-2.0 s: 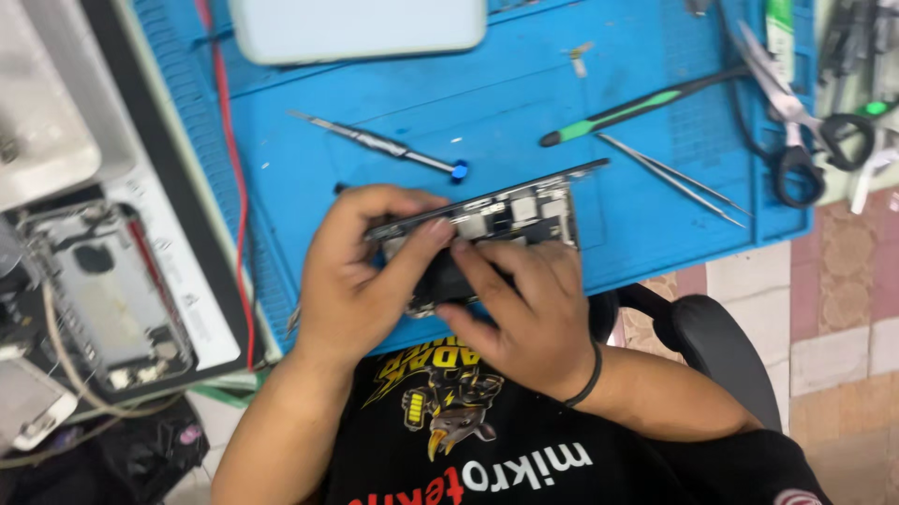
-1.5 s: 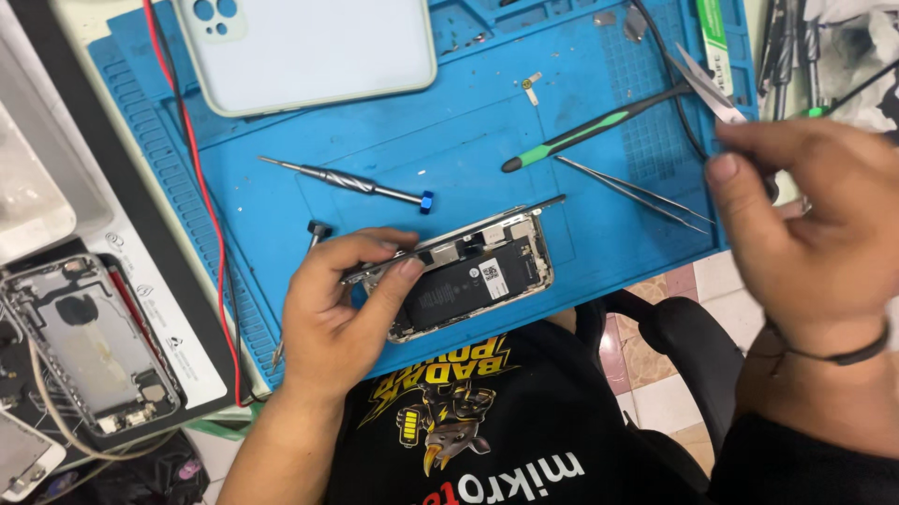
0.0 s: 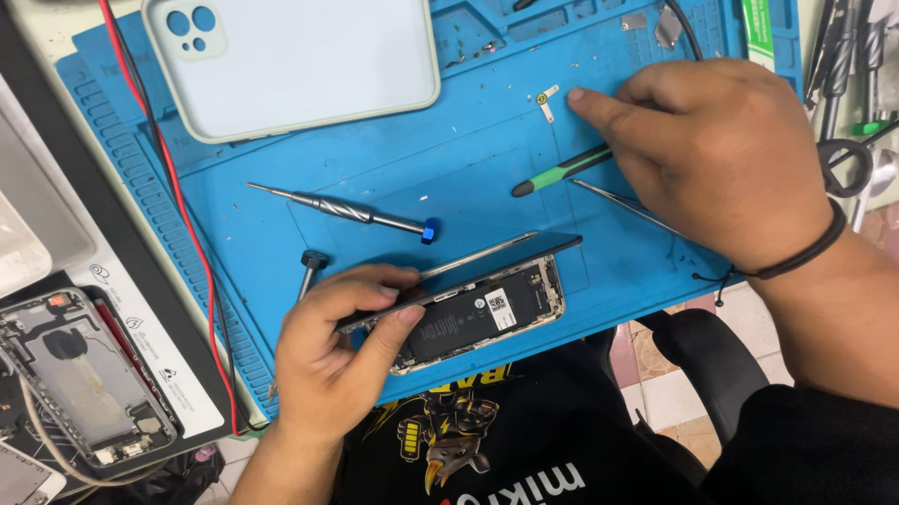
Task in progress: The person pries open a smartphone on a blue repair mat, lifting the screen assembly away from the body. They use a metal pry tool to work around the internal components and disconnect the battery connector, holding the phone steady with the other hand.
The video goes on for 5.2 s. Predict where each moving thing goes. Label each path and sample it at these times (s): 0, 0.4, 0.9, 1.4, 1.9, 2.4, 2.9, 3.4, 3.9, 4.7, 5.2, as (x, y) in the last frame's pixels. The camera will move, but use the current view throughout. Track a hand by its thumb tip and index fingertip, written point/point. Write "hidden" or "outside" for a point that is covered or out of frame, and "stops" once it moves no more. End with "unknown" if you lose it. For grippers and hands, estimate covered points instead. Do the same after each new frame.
green-capped precision screwdriver: (872, 53) (872, 53) (872, 53) (872, 53) (872, 53) (872, 53) (872, 53) hidden hidden (599, 136) (669, 131)
left hand: (415, 315)/(382, 294) (417, 317)/(385, 297) (416, 322)/(383, 302) (413, 321)/(374, 298) (405, 318)/(371, 302) (402, 317)/(373, 300) (402, 316)/(375, 300) (413, 317)/(384, 302) (412, 320)/(382, 307) (416, 330)/(393, 329) (424, 342)/(398, 332)
right hand: (613, 126)/(579, 103) (614, 119)/(600, 105) (620, 113)/(610, 102) (791, 127)/(795, 96) outside outside (833, 109)/(871, 110) (863, 145)/(878, 150) (871, 251)/(875, 253) (645, 160)/(647, 153) (716, 173)/(721, 165)

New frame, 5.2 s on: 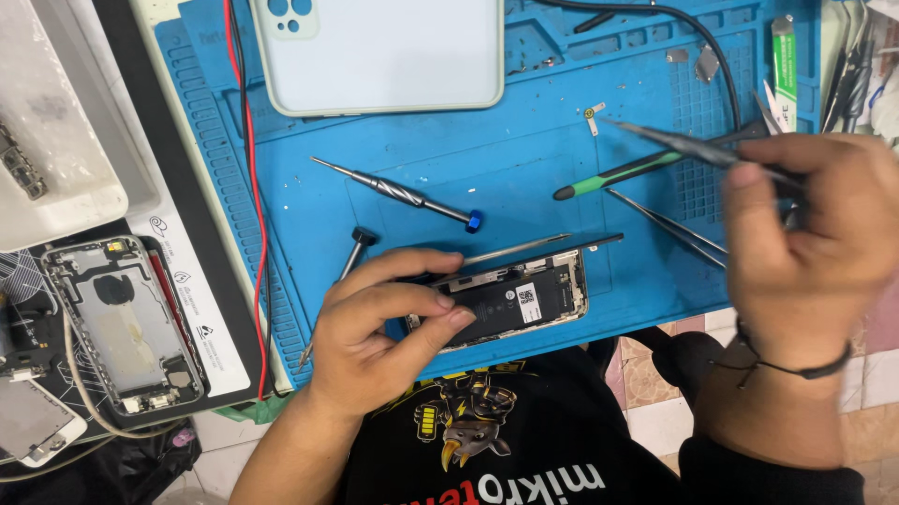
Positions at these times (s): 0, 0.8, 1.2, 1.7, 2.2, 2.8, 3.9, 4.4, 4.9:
green-capped precision screwdriver: (705, 151) (757, 159) (725, 150) (719, 287) (590, 304) (586, 308) (583, 305) (612, 307) (741, 318)
left hand: (462, 318)/(442, 303) (458, 320)/(437, 303) (457, 321)/(439, 302) (474, 329)/(463, 299) (479, 329)/(473, 294) (475, 318)/(471, 294) (477, 317)/(471, 297) (480, 325)/(470, 298) (463, 284)/(450, 257)
right hand: (752, 188)/(758, 181) (792, 201)/(798, 189) (763, 190)/(768, 189) (784, 302)/(780, 286) (655, 302)/(673, 291) (642, 310)/(664, 290) (634, 303)/(655, 287) (670, 308)/(683, 286) (766, 291)/(775, 277)

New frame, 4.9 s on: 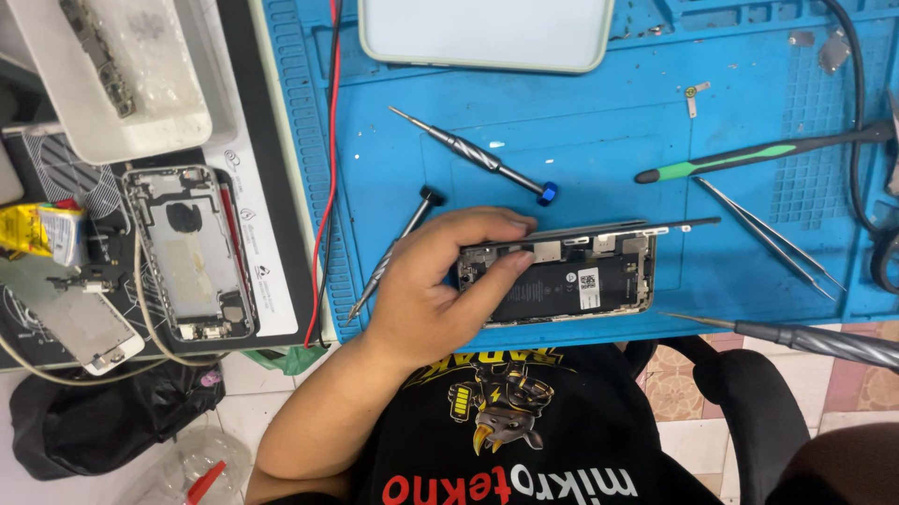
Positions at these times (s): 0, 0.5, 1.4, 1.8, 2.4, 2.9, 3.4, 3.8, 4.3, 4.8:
green-capped precision screwdriver: (815, 341) (813, 320) (717, 278) (660, 282) (624, 277) (589, 285) (570, 275) (727, 247) outside (871, 104)
left hand: (522, 261)/(514, 230) (527, 257)/(523, 235) (529, 255)/(523, 232) (528, 254)/(525, 231) (526, 256)/(524, 229) (527, 255)/(522, 229) (526, 254)/(521, 231) (523, 257)/(512, 230) (521, 261)/(508, 235) (510, 267)/(507, 248)
right hand: (839, 318)/(852, 305) (832, 306)/(844, 291) (784, 316)/(781, 282) (696, 304)/(691, 274) (675, 321)/(649, 273) (666, 332)/(641, 287) (635, 336)/(634, 296) (622, 326)/(620, 317) outside outside

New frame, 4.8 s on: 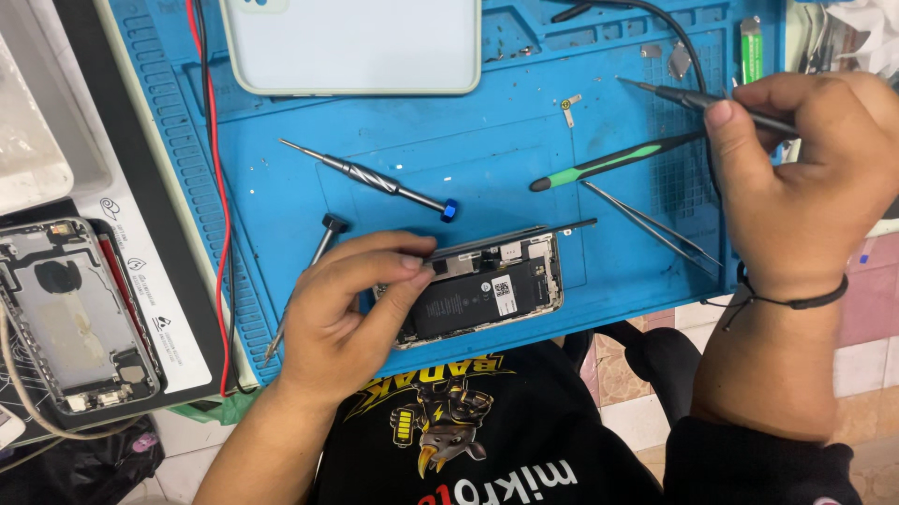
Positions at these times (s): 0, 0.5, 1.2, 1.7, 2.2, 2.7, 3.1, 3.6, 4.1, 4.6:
green-capped precision screwdriver: (709, 105) (737, 227) (560, 276) (560, 279) stops
left hand: (425, 282)/(416, 264) (447, 313)/(435, 288) (455, 317)/(446, 283) stops
right hand: (738, 143)/(756, 131) (799, 231)/(786, 239) (592, 266)/(598, 258) (587, 272)/(598, 262) (584, 273)/(596, 261) (580, 275)/(592, 257) (578, 277)/(591, 263) (576, 279)/(597, 268) stops

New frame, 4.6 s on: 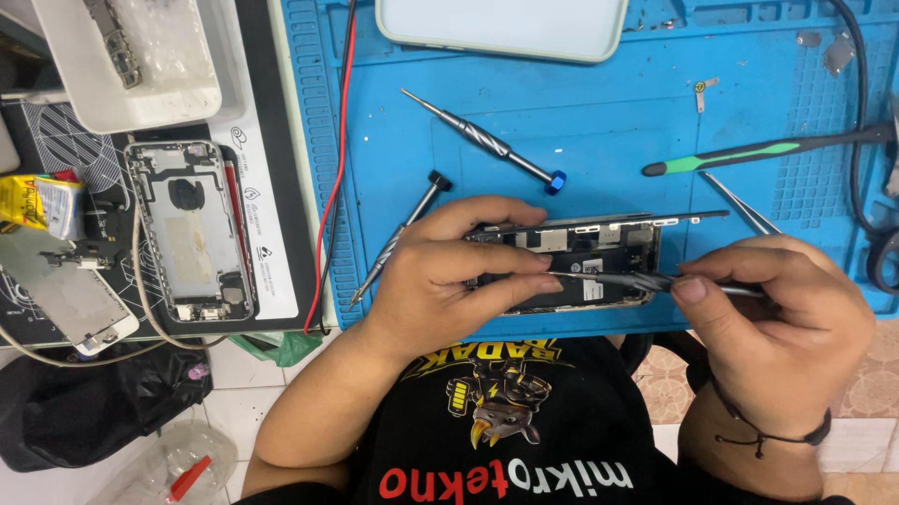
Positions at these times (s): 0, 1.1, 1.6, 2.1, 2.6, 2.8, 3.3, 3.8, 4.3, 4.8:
green-capped precision screwdriver: (655, 282) (653, 282) (680, 282) (624, 261) hidden hidden hidden hidden outside (839, 128)
left hand: (546, 292)/(545, 262) (549, 290)/(544, 264) (537, 301)/(540, 237) (514, 316)/(535, 244) (513, 317)/(533, 242) (527, 289)/(531, 210) (524, 261)/(533, 212) (525, 257)/(529, 211) (523, 242)/(514, 217) (528, 281)/(518, 253)
right hand: (677, 280)/(705, 269) (678, 280)/(707, 272) (708, 310)/(725, 280) (634, 288)/(650, 269) (644, 335)/(608, 289) (654, 333)/(606, 291) (645, 305)/(622, 284) (654, 332)/(614, 295) outside (861, 158)/(892, 156)

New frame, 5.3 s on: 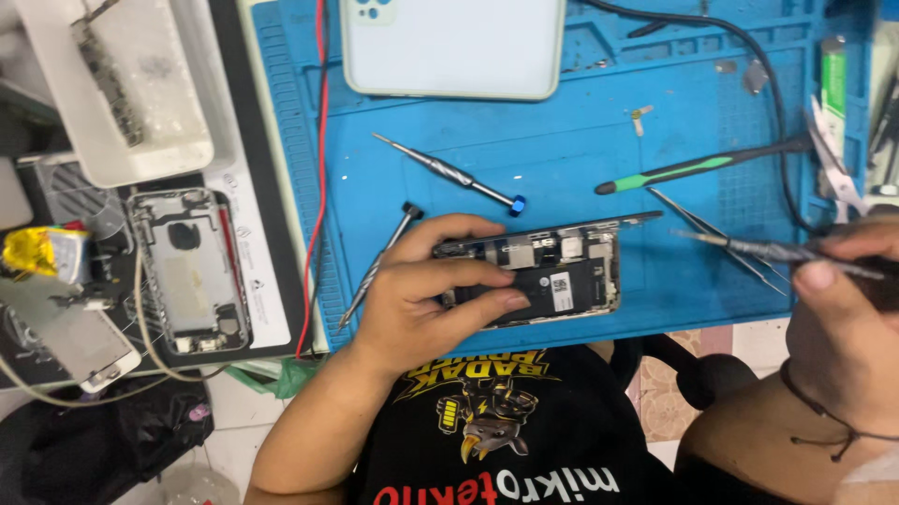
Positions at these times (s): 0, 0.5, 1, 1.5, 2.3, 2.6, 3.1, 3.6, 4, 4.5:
green-capped precision screwdriver: (780, 252) (625, 269) (621, 272) (617, 273) (625, 276) (632, 286) (552, 278) hidden hidden hidden
left hand: (513, 307)/(504, 276) (517, 294)/(513, 267) (515, 290)/(512, 270) (513, 291)/(513, 270) (521, 317)/(509, 265) (493, 336)/(503, 251) (467, 325)/(501, 246) (465, 327)/(502, 247) (464, 331)/(500, 247) (449, 340)/(497, 249)
right hand: (791, 270)/(821, 255) (638, 281)/(668, 258) (635, 283)/(662, 257) (630, 283)/(653, 263) (640, 282)/(669, 260) (656, 314)/(675, 270) (569, 299)/(575, 271) (562, 313)/(555, 290) (557, 329)/(532, 305) (555, 336)/(529, 313)

